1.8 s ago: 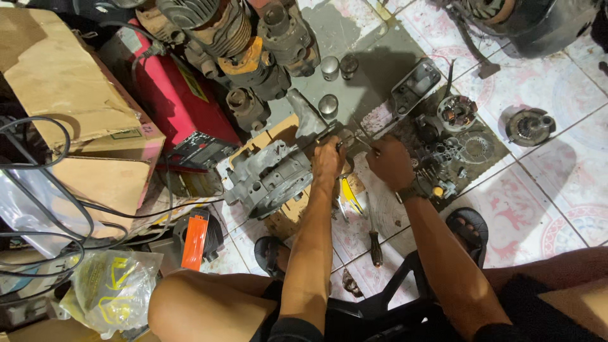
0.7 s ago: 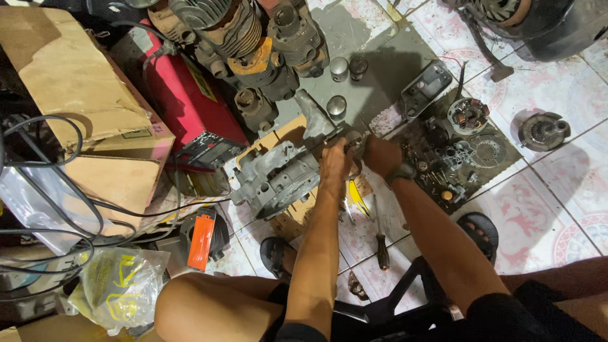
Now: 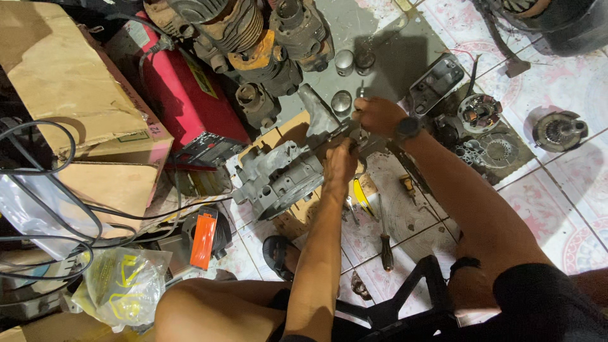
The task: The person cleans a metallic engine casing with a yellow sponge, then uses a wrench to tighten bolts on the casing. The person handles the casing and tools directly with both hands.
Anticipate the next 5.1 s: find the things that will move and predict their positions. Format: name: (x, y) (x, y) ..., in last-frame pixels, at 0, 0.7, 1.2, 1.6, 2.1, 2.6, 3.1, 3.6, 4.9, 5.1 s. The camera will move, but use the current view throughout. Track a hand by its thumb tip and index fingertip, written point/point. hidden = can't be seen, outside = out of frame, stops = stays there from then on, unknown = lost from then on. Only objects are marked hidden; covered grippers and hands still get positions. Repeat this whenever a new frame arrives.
small steel wrench: (361, 109) (355, 122) (368, 150) (369, 147) (365, 140) (358, 113) (352, 106) (349, 107) (368, 138) (374, 148)
right hand: (361, 120)/(361, 117) (353, 139)/(361, 126) (377, 153)/(379, 149) (374, 148)/(372, 148) (369, 143)/(368, 141) (354, 111)/(357, 114) (350, 116)/(350, 117) (347, 112)/(352, 116) (374, 133)/(378, 129) (382, 147)/(383, 149)

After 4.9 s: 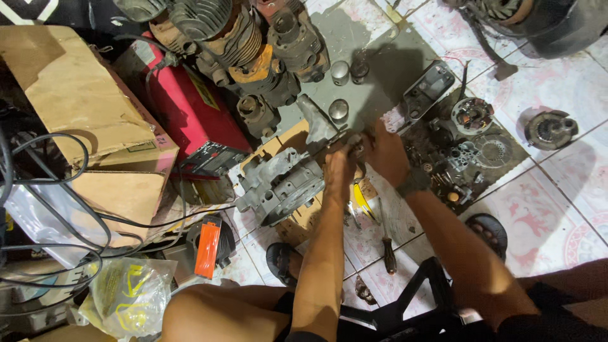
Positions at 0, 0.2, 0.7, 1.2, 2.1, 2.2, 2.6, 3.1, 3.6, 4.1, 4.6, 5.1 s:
small steel wrench: (362, 141) (368, 150) (368, 154) (359, 141) (363, 138) (368, 153) (369, 159) (362, 144) (352, 116) (356, 128) (373, 153) (366, 146)
right hand: (367, 135)/(371, 131) (376, 148)/(377, 150) (370, 155)/(370, 154) (362, 131)/(364, 132) (363, 138)/(362, 134) (369, 145)/(369, 142) (373, 165)/(375, 163) (366, 141)/(364, 137) (351, 121)/(350, 111) (358, 130)/(358, 125) (380, 152)/(381, 154) (368, 151)/(367, 149)

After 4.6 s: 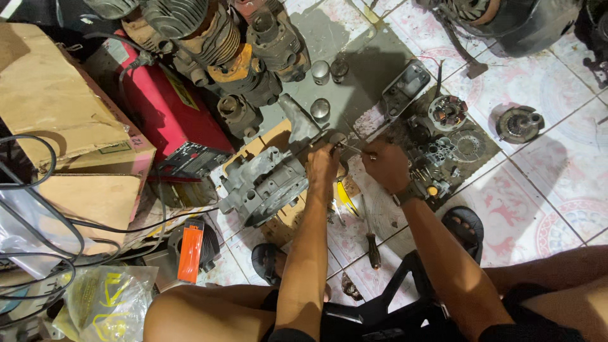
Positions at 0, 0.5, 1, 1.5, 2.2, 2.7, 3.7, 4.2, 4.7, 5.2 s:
small steel wrench: (356, 150) (350, 145) (342, 133) (331, 114) (355, 150) (351, 148) (334, 111) (356, 149) (354, 153) (346, 145)
right hand: (363, 149)/(364, 151) (351, 149)/(350, 147) (349, 123)/(339, 120) (333, 121)/(334, 105) (359, 150)/(361, 150) (355, 151)/(353, 150) (335, 120)/(337, 117) (360, 148)/(360, 144) (358, 155)/(357, 153) (346, 146)/(348, 144)

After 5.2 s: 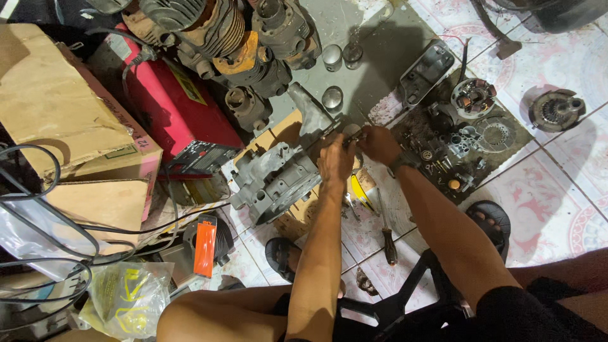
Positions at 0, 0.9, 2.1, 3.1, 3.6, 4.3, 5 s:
small steel wrench: (359, 137) (356, 107) (364, 135) (349, 108) (375, 145) (367, 135) (361, 136)
right hand: (359, 138)/(361, 136) (352, 115)/(355, 99) (365, 137)/(375, 135) (347, 121)/(347, 117) (376, 144)/(373, 141) (373, 135)/(372, 132) (360, 140)/(361, 134)

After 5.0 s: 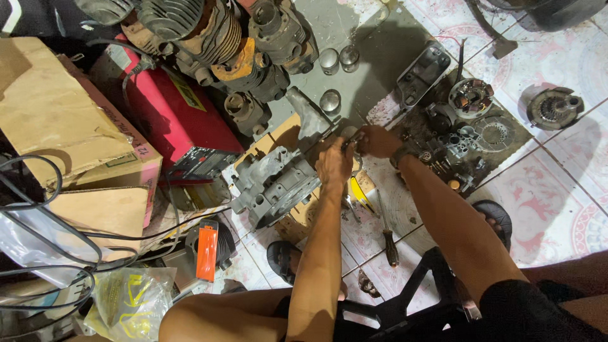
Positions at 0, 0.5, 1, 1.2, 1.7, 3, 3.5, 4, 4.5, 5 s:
small steel wrench: (358, 139) (352, 113) (349, 110) (363, 133) (372, 148) (349, 105) (365, 144) (367, 151) (365, 149) (356, 125)
right hand: (358, 143)/(358, 136) (348, 119)/(349, 128) (347, 124)/(348, 118) (361, 131)/(361, 130) (375, 152)/(372, 148) (345, 112)/(348, 104) (364, 141)/(364, 139) (373, 153)/(369, 154) (363, 149)/(365, 150) (356, 117)/(352, 130)

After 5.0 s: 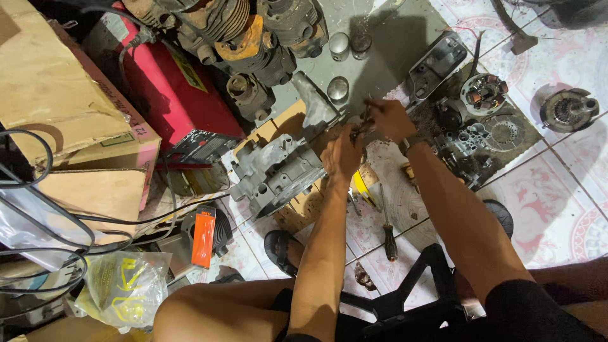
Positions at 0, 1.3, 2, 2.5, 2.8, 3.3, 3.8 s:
small steel wrench: (366, 116) (374, 137) (369, 101) (370, 125) (372, 121) (370, 116) (371, 113)
right hand: (367, 107)/(361, 120) (377, 141)/(376, 137) (367, 103)/(366, 102) (371, 122)/(377, 145) (368, 117)/(376, 143) (367, 119)/(371, 137) (369, 116)/(368, 131)

